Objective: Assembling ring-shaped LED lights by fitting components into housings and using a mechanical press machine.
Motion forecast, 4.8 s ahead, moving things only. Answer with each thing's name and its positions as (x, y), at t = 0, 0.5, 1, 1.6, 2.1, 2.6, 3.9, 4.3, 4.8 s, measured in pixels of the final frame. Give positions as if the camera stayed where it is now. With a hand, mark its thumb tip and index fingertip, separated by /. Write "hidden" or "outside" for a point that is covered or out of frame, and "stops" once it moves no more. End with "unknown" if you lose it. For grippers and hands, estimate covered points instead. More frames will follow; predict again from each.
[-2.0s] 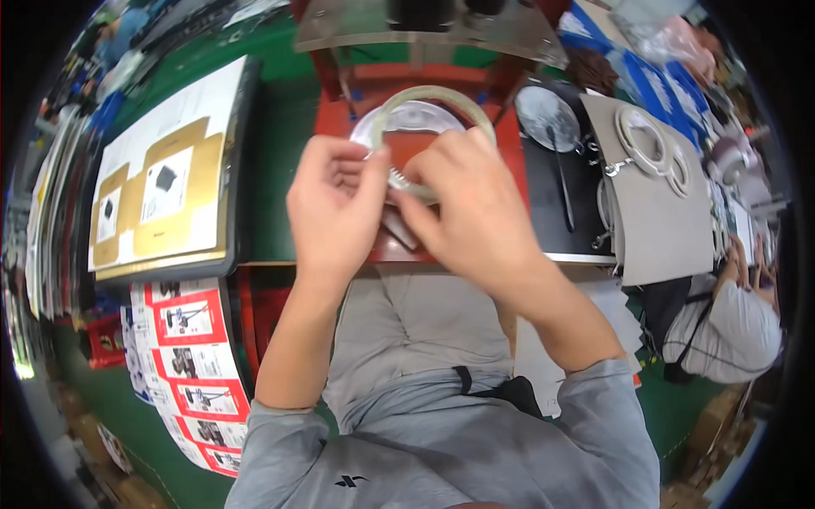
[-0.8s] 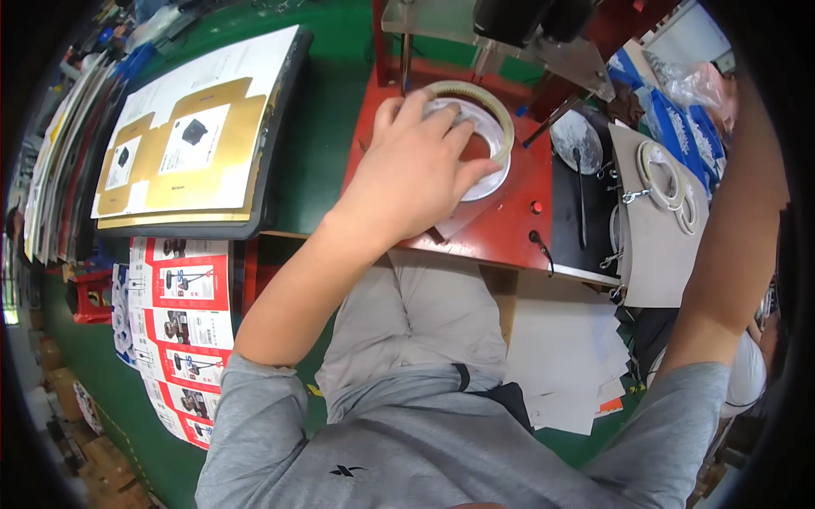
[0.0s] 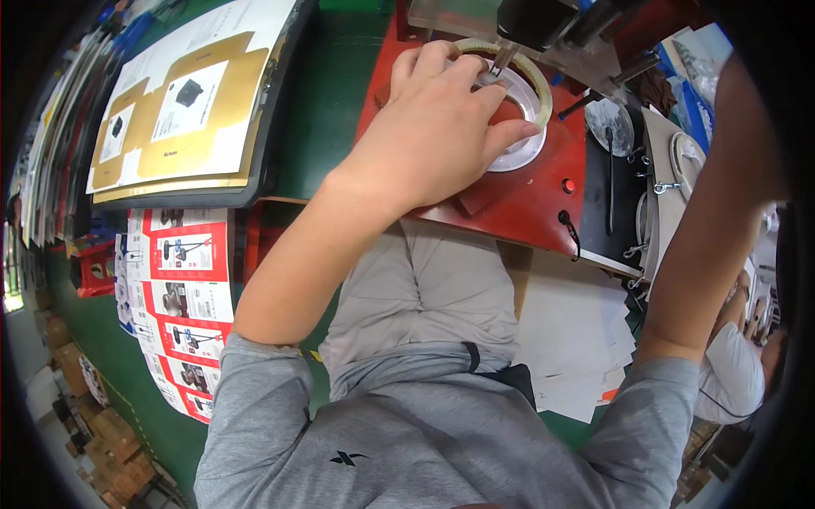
left hand: (516, 130)/(503, 95) (396, 136)/(387, 108) (383, 138)/(378, 111) (443, 150)/(452, 128) (382, 149)/(370, 127) (388, 147)/(368, 115) (436, 156)/(442, 144) (444, 151)/(446, 142) (433, 163)/(447, 148)
right hand: (733, 111)/(736, 101) (599, 232)/(606, 195) (590, 238)/(594, 201) (581, 172)/(578, 146) (580, 248)/(586, 205) (597, 200)/(602, 164) (516, 163)/(514, 140) (520, 158)/(516, 136) (522, 160)/(518, 138)

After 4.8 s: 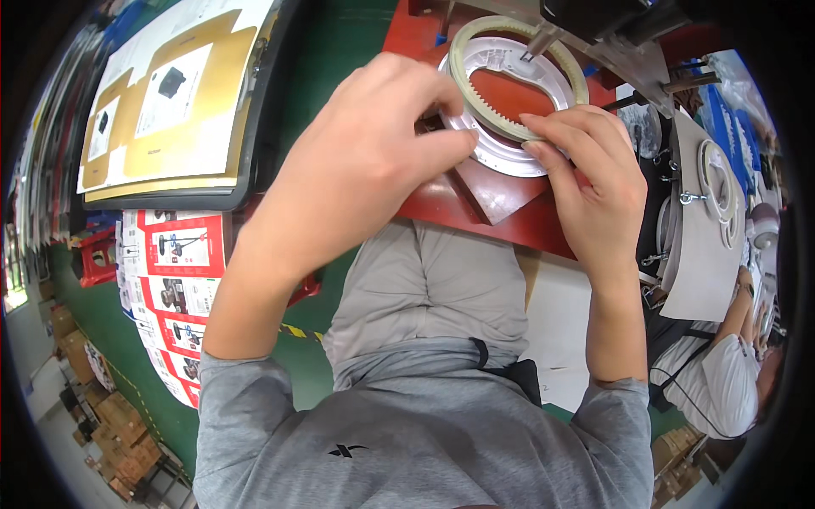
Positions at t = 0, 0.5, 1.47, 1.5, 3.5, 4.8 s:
translucent toothed ring with metal clip: (518, 79) (523, 83) (515, 96) (516, 95) (472, 87) (734, 254)
white ring housing: (507, 107) (507, 107) (507, 107) (507, 107) (485, 96) (730, 253)
press head with clear plate: (570, 23) (570, 23) (570, 23) (570, 23) hidden outside
left hand: (443, 151)/(460, 135) (445, 162)/(468, 135) (465, 78)/(451, 54) (465, 81)/(455, 57) (438, 62)/(408, 50) (484, 329)/(491, 315)
right hand: (538, 147)/(537, 124) (540, 152)/(538, 128) (511, 157)/(511, 139) (510, 158)/(511, 139) unknown

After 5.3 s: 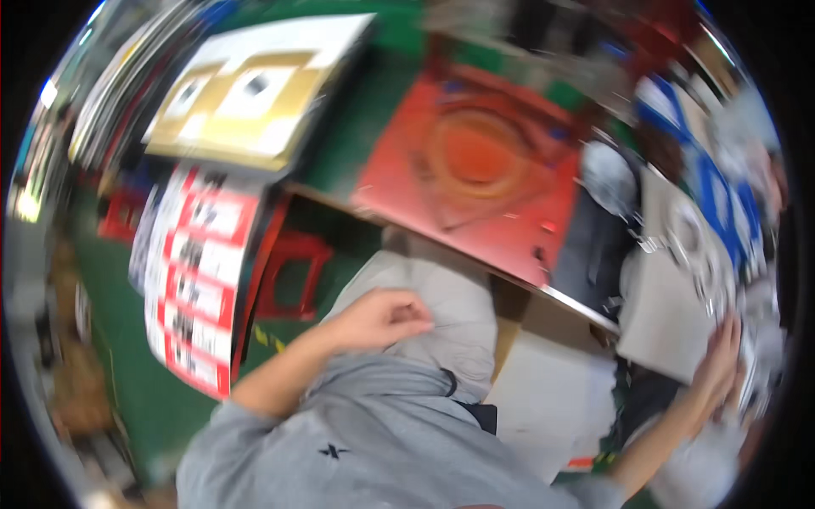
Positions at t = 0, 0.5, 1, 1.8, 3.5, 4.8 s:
red and white printed cardboard sheet: (201, 270) (193, 241) (194, 251) (107, 275) (572, 395) (513, 335)
white ring housing: hidden hidden hidden hidden (215, 213) (355, 230)
left hand: (424, 330)/(423, 325) (264, 226)/(253, 214) (226, 289)/(228, 264) (66, 219)/(32, 211) (270, 238)/(276, 230) (317, 221)/(331, 201)
right hand: (723, 318)/(723, 311) (446, 331)/(439, 335) (350, 280)/(348, 270) (341, 210)/(340, 191) (554, 480)/(551, 478) (393, 303)/(411, 242)

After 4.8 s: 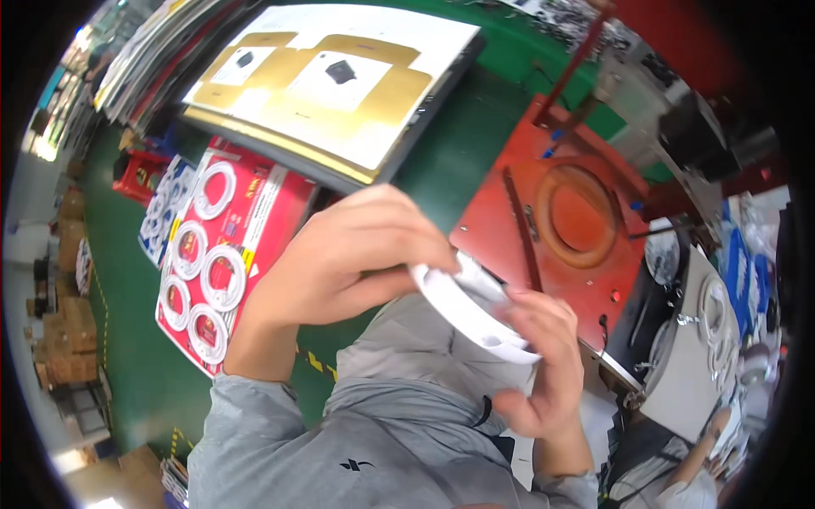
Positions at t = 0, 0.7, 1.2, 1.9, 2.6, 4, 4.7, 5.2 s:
white ring housing: (476, 305) (574, 213) stops
gold and white printed cardboard sheet: (331, 76) (331, 71) (350, 127) (525, 292) (520, 455) (567, 410) stops
translucent toothed ring with gray band: hidden hidden (421, 38) (421, 38) (421, 38) (375, 111) (446, 354) (567, 362)
left hand: (414, 276)/(440, 260) (349, 151)/(359, 125) (311, 274)/(323, 248) (324, 259)/(353, 224) (466, 352)/(476, 345) (363, 131)/(346, 136) (383, 290)/(381, 315) (483, 327)/(503, 316)
right hand: (488, 373)/(520, 317) (541, 283)/(545, 259) (408, 184)/(399, 169) (578, 432)/(593, 402) (523, 508)/(519, 501) (493, 362)/(493, 351) (397, 377)/(404, 375) (611, 344)/(567, 382)

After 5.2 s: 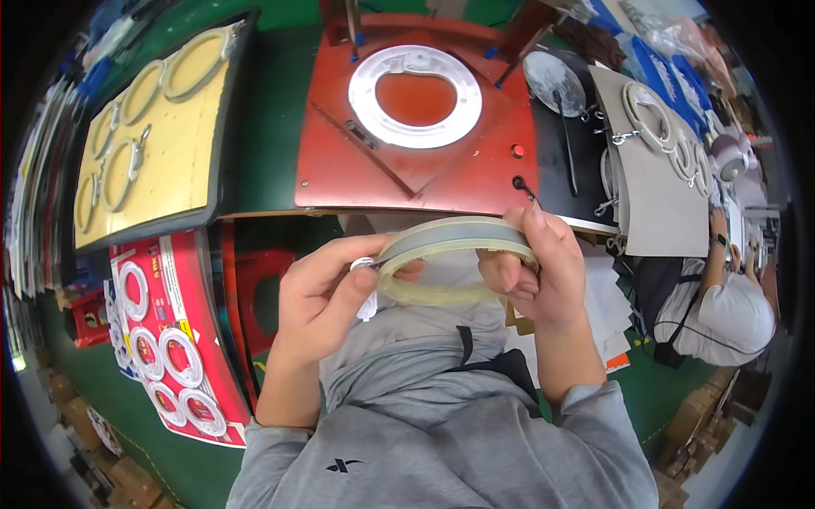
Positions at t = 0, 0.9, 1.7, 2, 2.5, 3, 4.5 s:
translucent toothed ring with gray band: (456, 261) (468, 217) (433, 206) (433, 212) (431, 224) (447, 238) (441, 241)
thin black brush: (567, 144) (567, 144) (564, 134) (570, 98) (572, 119) (597, 127) (579, 126)
left hand: (369, 268)/(389, 243) (371, 252)/(382, 226) (361, 241)/(357, 203) (359, 244)/(354, 208) (355, 248)/(352, 214) (319, 222)/(342, 182) (324, 221)/(324, 175)
right hand: (531, 206)/(505, 276) (552, 176)/(500, 236) (566, 158)/(579, 155) (580, 132)/(586, 133) (586, 143)/(587, 140) (618, 176)/(609, 159) (585, 166)/(588, 147)

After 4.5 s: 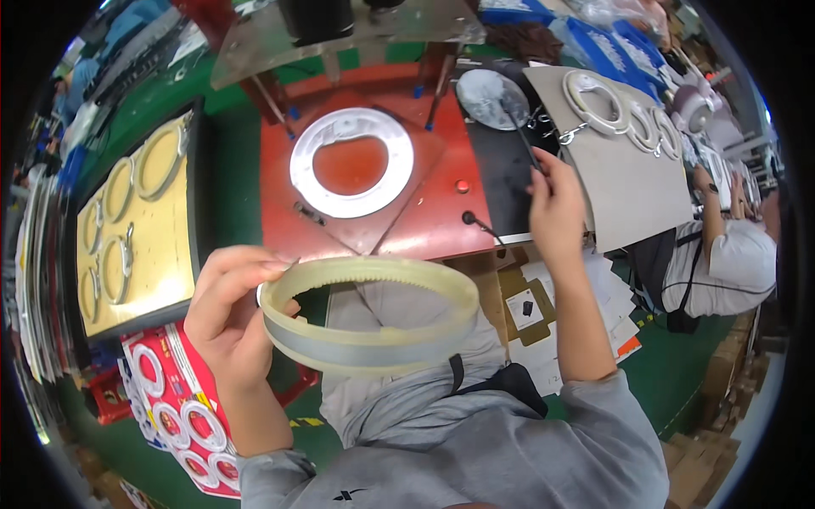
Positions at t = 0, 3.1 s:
translucent toothed ring with gray band: (369, 313) (357, 135)
thin black brush: (522, 135) (492, 161)
left hand: (289, 301)/(276, 267) (374, 161)/(359, 133)

